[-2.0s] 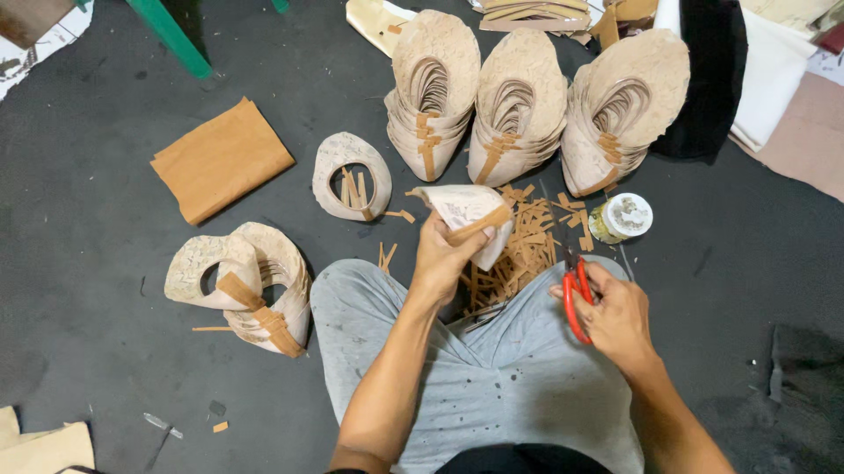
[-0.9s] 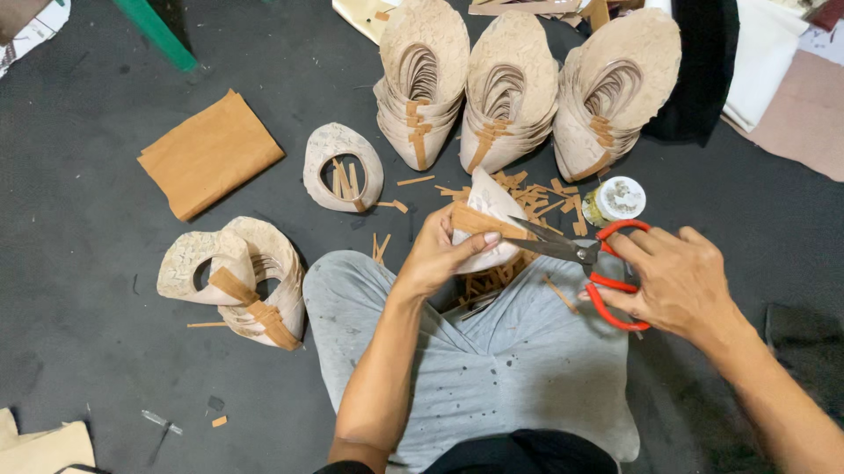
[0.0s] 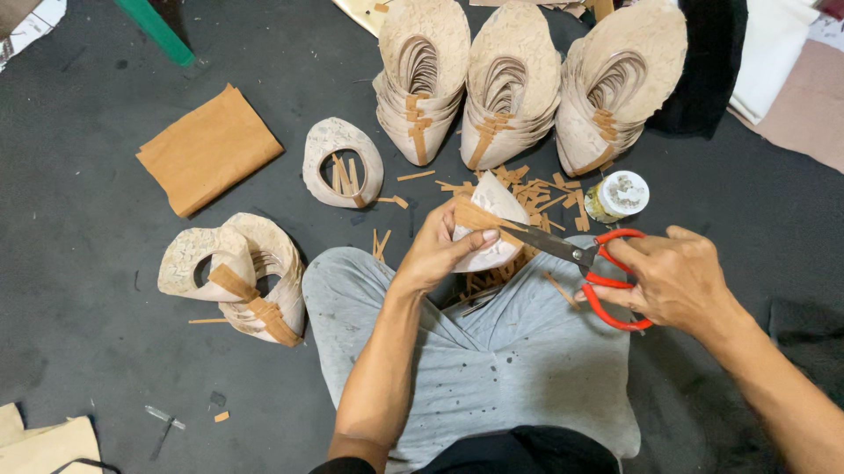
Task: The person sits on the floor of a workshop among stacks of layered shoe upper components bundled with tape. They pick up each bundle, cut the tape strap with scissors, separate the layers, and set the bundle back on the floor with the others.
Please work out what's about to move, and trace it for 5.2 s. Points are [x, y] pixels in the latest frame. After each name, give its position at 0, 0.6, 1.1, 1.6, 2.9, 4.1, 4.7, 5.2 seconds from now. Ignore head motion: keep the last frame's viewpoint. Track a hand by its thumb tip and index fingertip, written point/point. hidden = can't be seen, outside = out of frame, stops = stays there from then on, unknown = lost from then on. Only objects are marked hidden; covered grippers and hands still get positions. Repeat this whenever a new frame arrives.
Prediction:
red-handled scissors: [585, 258] [580, 254] [579, 250] [573, 248] [583, 202] [589, 236] [588, 245] [586, 242]
beige shoe upper with tan strip: [491, 224] [495, 226] [489, 221] [502, 229] [502, 239] [492, 221] [494, 225] [505, 227]
left hand: [494, 238]/[493, 208] [499, 239]/[507, 225] [499, 235]/[505, 219] [510, 243]/[514, 231] [506, 234]/[500, 226] [490, 227]/[490, 196] [492, 233]/[492, 202] [492, 228]/[495, 212]
right hand: [588, 297]/[616, 251] [579, 289]/[615, 251] [577, 289]/[612, 247] [574, 287]/[603, 248] [563, 226]/[576, 205] [591, 273]/[622, 225] [599, 280]/[619, 232] [588, 285]/[623, 236]

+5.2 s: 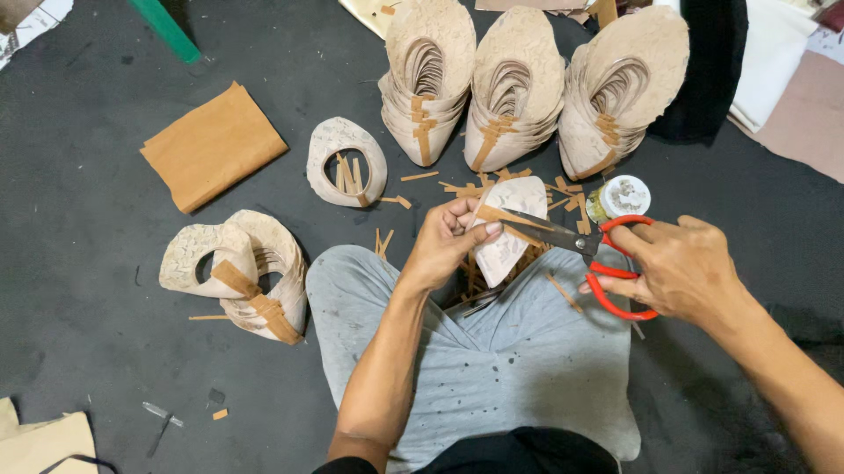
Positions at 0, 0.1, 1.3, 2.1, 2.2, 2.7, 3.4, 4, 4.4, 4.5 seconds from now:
red-handled scissors: [588, 245] [589, 246] [581, 245] [573, 237] [570, 240] [583, 235] [572, 240] stops
beige shoe upper with tan strip: [508, 228] [508, 228] [518, 235] [501, 247] [499, 254] [501, 240] [338, 155] stops
left hand: [496, 229]/[499, 213] [496, 228]/[499, 213] [507, 236]/[510, 225] [499, 222]/[497, 228] [509, 242]/[502, 241] [494, 236]/[491, 226] [327, 163]/[323, 161] [345, 179]/[341, 173] [352, 180]/[346, 180] [358, 194]/[348, 190]
right hand: [590, 288]/[625, 239] [595, 288]/[621, 235] [589, 280]/[613, 234] [571, 240]/[554, 253] [568, 246]/[552, 256] [549, 248]/[559, 249] [541, 250]/[552, 252] [540, 255]/[550, 256] stops

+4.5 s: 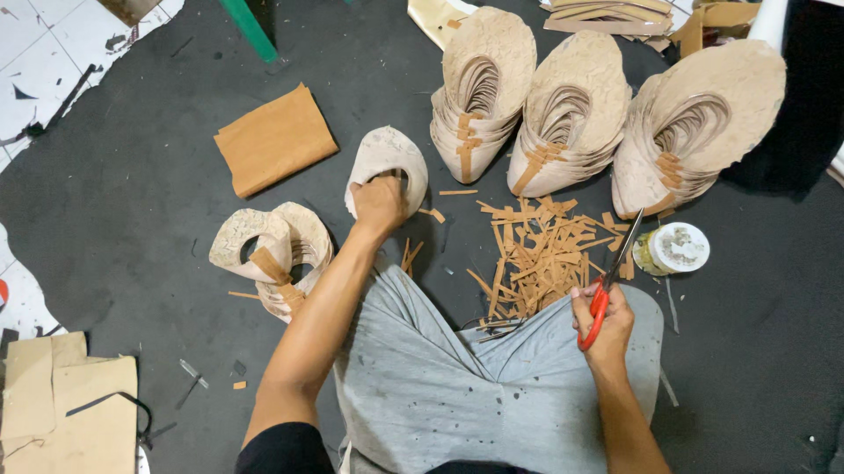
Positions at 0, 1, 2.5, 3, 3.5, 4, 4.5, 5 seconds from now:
red-handled scissors: [608, 283] [601, 278] [615, 277] [697, 328] [668, 306] [645, 298] [621, 311] [609, 313]
beige shoe upper with tan strip: [251, 245] [251, 245] [251, 245] [253, 244] [240, 211] [452, 131] [501, 182] [505, 194]
left hand: [400, 200]/[392, 194] [394, 188]/[394, 181] [344, 300]/[352, 281] [311, 252]/[304, 237] [280, 215]/[270, 207] [424, 126]/[444, 111] [498, 200]/[507, 178] [508, 217]/[511, 195]
right hand: [574, 293]/[585, 294] [570, 286]/[582, 290] [585, 277]/[598, 282] [644, 314]/[652, 326] [624, 301]/[636, 308] [607, 296]/[618, 303] [589, 315]/[601, 320] [585, 315]/[598, 319]

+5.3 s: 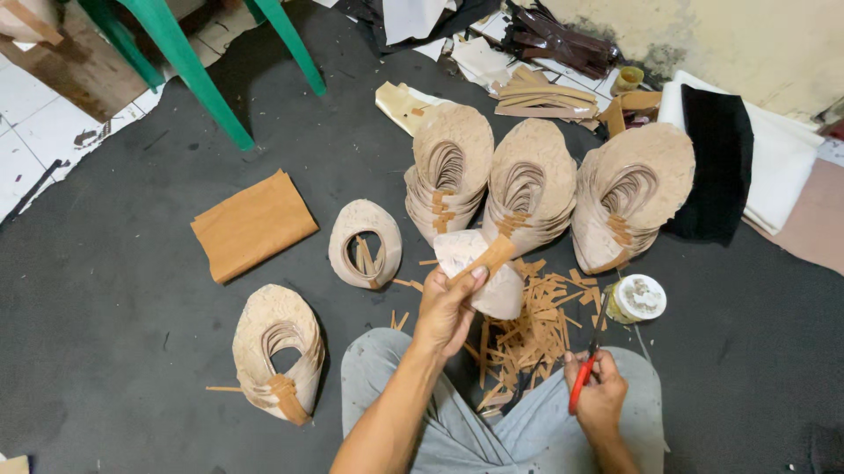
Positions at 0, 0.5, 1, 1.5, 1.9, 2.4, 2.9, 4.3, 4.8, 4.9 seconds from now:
red-handled scissors: [591, 352] [595, 338] [596, 329] [595, 343] [578, 336] [565, 327] [601, 357] stops
beige shoe upper with tan strip: [480, 273] [504, 302] [489, 296] [490, 296] [495, 301] [491, 304] [505, 297] [517, 334] [522, 328] [521, 327]
left hand: [480, 272]/[476, 251] [497, 283]/[500, 264] [492, 282]/[491, 261] [497, 286]/[492, 262] [503, 293]/[499, 266] [504, 291]/[498, 268] [509, 303]/[502, 269] [519, 325]/[521, 300] [519, 322]/[527, 302] [519, 322]/[528, 304]
right hand: [568, 356]/[578, 359] [568, 343]/[577, 348] [583, 357]/[588, 355] [579, 379]/[610, 346] [568, 371]/[605, 340] [560, 363]/[598, 341] [582, 375]/[604, 366] [610, 392]/[638, 354] stops

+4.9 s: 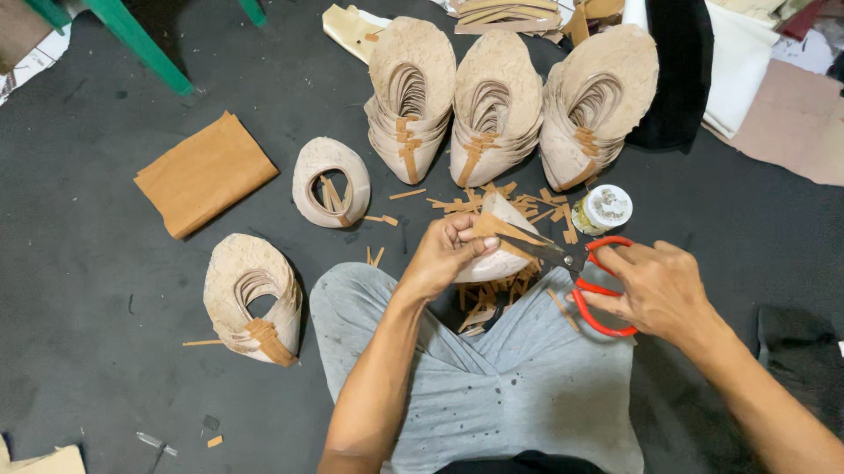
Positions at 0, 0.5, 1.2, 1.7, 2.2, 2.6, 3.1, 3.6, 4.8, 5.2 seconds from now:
red-handled scissors: [574, 263] [571, 261] [580, 252] [566, 225] [591, 228] [580, 252] [583, 259] [580, 251] [585, 261] [585, 261]
beige shoe upper with tan strip: [496, 238] [490, 231] [504, 231] [517, 272] [483, 235] [478, 219] [488, 210] [496, 222] stops
left hand: [494, 243]/[502, 224] [493, 241]/[499, 222] [501, 245]/[502, 224] [504, 239]/[492, 196] [485, 224]/[486, 215] [474, 216]/[475, 203] [480, 222]/[483, 207] [484, 233]/[489, 215] [488, 241]/[494, 218] [488, 240]/[493, 214]
right hand: [581, 295]/[604, 258] [583, 294]/[600, 252] [569, 276]/[587, 259] [554, 270]/[558, 249] [561, 257]/[577, 238] [565, 284]/[586, 266] [577, 298]/[607, 254] [580, 288]/[610, 241] [593, 298]/[612, 251] [596, 296]/[617, 253]

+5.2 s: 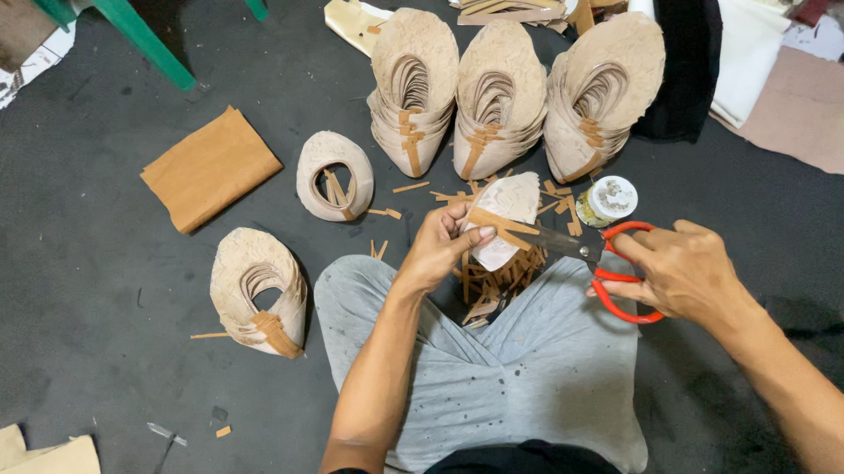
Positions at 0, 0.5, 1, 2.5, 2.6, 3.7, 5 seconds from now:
beige shoe upper with tan strip: [504, 220] [505, 223] [511, 225] [511, 229] [510, 230] [517, 228] [468, 220]
left hand: [491, 233]/[496, 206] [494, 236]/[499, 214] [503, 243]/[512, 225] [502, 236]/[509, 222] [501, 236]/[509, 222] [497, 235]/[504, 225] [449, 185]/[455, 200]
right hand: [600, 288]/[622, 245] [594, 293]/[618, 248] [584, 288]/[608, 240] [583, 287]/[610, 242] [584, 285]/[609, 243] [577, 289]/[607, 247] [571, 267]/[579, 245]

